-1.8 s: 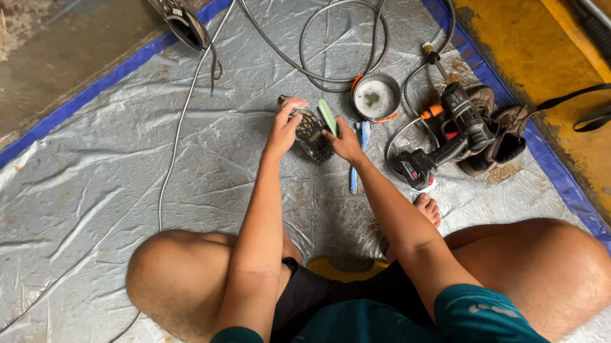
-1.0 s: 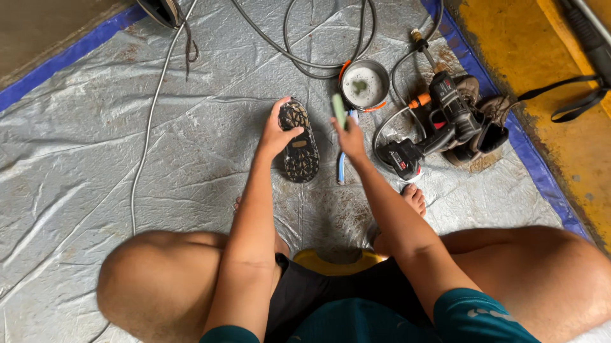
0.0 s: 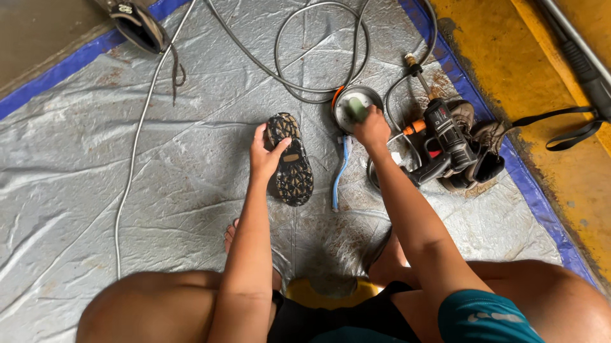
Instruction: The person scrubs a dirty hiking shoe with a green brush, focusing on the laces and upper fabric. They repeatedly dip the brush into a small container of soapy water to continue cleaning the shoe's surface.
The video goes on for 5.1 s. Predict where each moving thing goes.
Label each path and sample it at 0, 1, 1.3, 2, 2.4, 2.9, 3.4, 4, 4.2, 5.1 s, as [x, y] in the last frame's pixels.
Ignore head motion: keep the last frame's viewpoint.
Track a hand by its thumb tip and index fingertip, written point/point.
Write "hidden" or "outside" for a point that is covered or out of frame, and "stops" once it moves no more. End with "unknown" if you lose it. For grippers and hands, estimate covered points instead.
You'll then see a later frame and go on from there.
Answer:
hiking shoe with black treaded sole: [289, 159] [299, 161] [296, 167] [299, 165] [299, 167] [298, 166] [300, 165] stops
green scrubbing brush: [358, 109] [300, 119] [302, 129] [283, 148] [304, 138] [301, 133] [318, 145] [315, 124] [312, 124] [293, 133]
left hand: [293, 139]/[271, 123] [303, 147]/[280, 126] [299, 152]/[277, 125] [299, 156]/[286, 138] [301, 153]/[280, 125] [300, 150]/[284, 121] [303, 151]/[286, 121] [302, 151]/[285, 122] [302, 150]/[285, 121] [305, 152]/[288, 136]
right hand: [357, 125]/[367, 112] [305, 132]/[305, 112] [308, 142]/[308, 123] [291, 158]/[284, 140] [308, 150]/[310, 131] [302, 143]/[308, 126] [321, 157]/[325, 138] [316, 134]/[319, 121] [311, 135]/[316, 119] [300, 142]/[298, 127]

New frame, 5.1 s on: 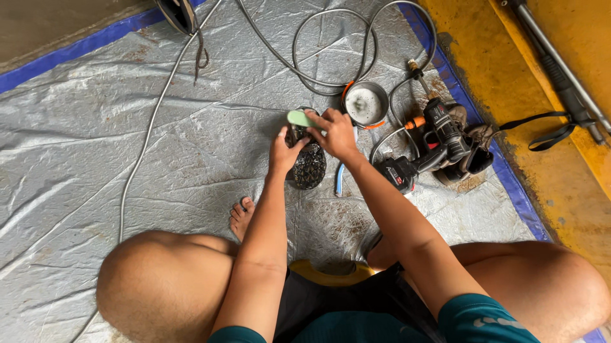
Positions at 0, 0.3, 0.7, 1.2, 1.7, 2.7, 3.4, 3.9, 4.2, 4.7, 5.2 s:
green scrubbing brush: [303, 119] [302, 119] [302, 129] [303, 129] [325, 117] [298, 133] [300, 137] [306, 136] [312, 134] [308, 125] [315, 115]
left hand: [311, 140]/[295, 125] [311, 142]/[296, 138] [311, 143]/[296, 139] [312, 144]/[302, 144] [305, 137]/[288, 133] [308, 149]/[293, 143] [309, 150]/[297, 150] [306, 152]/[295, 144] stops
right hand: [308, 129]/[307, 114] [310, 127]/[311, 116] [307, 136]/[308, 127] [309, 136]/[308, 126] [322, 125]/[328, 115] [304, 129]/[306, 126] [304, 135]/[306, 129] [313, 135]/[315, 130] [318, 133]/[320, 128] [315, 121]/[317, 119] [324, 115]/[325, 110]

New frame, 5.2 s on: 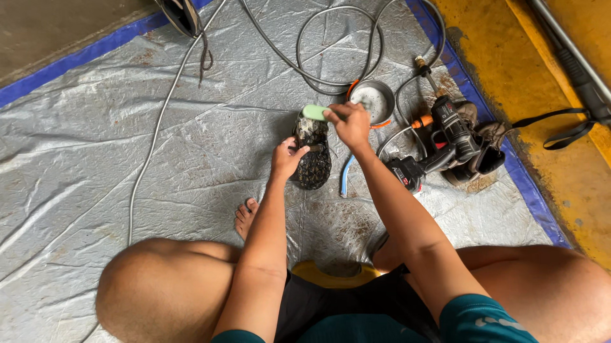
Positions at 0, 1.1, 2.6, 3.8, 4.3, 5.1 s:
green scrubbing brush: [317, 113] [325, 113] [322, 125] [317, 125] [318, 133] [334, 126]
right hand: [326, 113]/[327, 108] [338, 112]/[338, 108] [331, 123]/[334, 121] [326, 123]/[331, 121] [325, 129]/[331, 127] [341, 126]/[348, 126]

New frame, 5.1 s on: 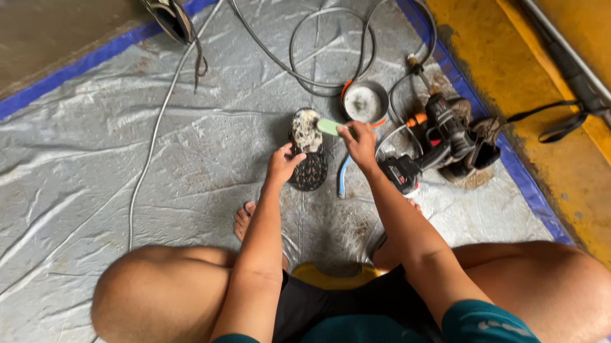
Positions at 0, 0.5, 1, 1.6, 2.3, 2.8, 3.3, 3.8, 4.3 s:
hiking shoe with black treaded sole: [306, 150] [308, 148] [315, 141] [316, 144] [293, 143] [293, 141] [292, 139] [302, 146] [297, 148]
green scrubbing brush: [330, 128] [320, 138] [324, 132] [321, 134] [312, 137] [297, 145] [291, 151] [304, 143] [299, 139]
left hand: [307, 155]/[292, 145] [307, 173]/[291, 147] [310, 166]/[302, 138] [308, 169]/[298, 156] [291, 167]/[283, 155] [290, 167]/[281, 155] [286, 162]/[279, 153] [299, 167]/[291, 158] [281, 116]/[295, 106]
right hand: [337, 128]/[344, 128] [326, 136]/[335, 133] [329, 131]/[342, 132] [326, 137]/[340, 137] [317, 148]/[318, 131] [304, 155]/[303, 143] [300, 161]/[295, 145] [315, 148]/[310, 139] [308, 142]/[303, 131]

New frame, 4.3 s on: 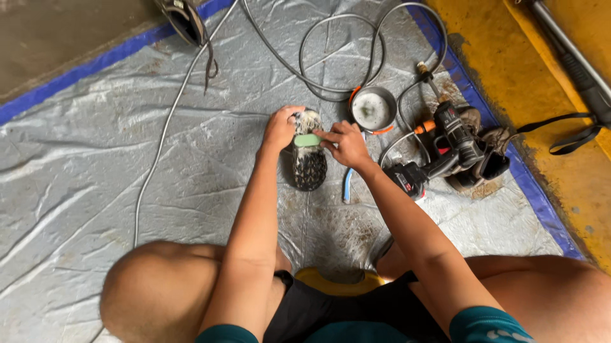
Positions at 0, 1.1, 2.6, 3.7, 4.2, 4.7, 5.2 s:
hiking shoe with black treaded sole: [307, 150] [308, 150] [307, 148] [310, 137] [313, 142] [319, 137] [319, 137]
green scrubbing brush: [309, 140] [312, 113] [327, 146] [325, 131] [326, 133] [310, 147] [302, 142]
left hand: [292, 116]/[307, 107] [277, 106]/[289, 97] [303, 124]/[312, 106] [300, 131]/[279, 122] [296, 143]/[275, 129] [297, 126]/[281, 139] [292, 123]/[285, 133]
right hand: [319, 143]/[314, 133] [321, 123]/[321, 108] [332, 154]/[333, 141] [325, 144]/[330, 129] [329, 145]/[333, 134] [307, 163]/[315, 146] [304, 157]/[309, 144]

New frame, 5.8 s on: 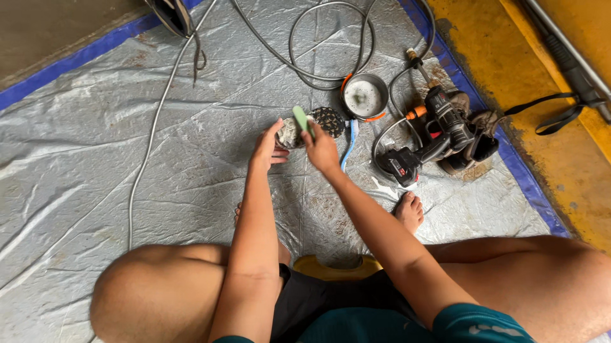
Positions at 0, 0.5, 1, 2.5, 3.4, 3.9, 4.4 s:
green scrubbing brush: [302, 120] [303, 119] [309, 124] [313, 134] [304, 128] [305, 131] [304, 113]
left hand: [281, 117]/[277, 129] [281, 118]/[278, 132] [281, 116]/[278, 131] [297, 144]/[285, 115] [297, 146]/[285, 113] [297, 148]/[285, 116] [297, 154]/[283, 126]
right hand: [299, 134]/[304, 122] [300, 132]/[303, 123] [307, 139]/[312, 126] [311, 152]/[314, 137] [309, 146]/[311, 128] [311, 149]/[311, 132] [309, 125]/[310, 116]

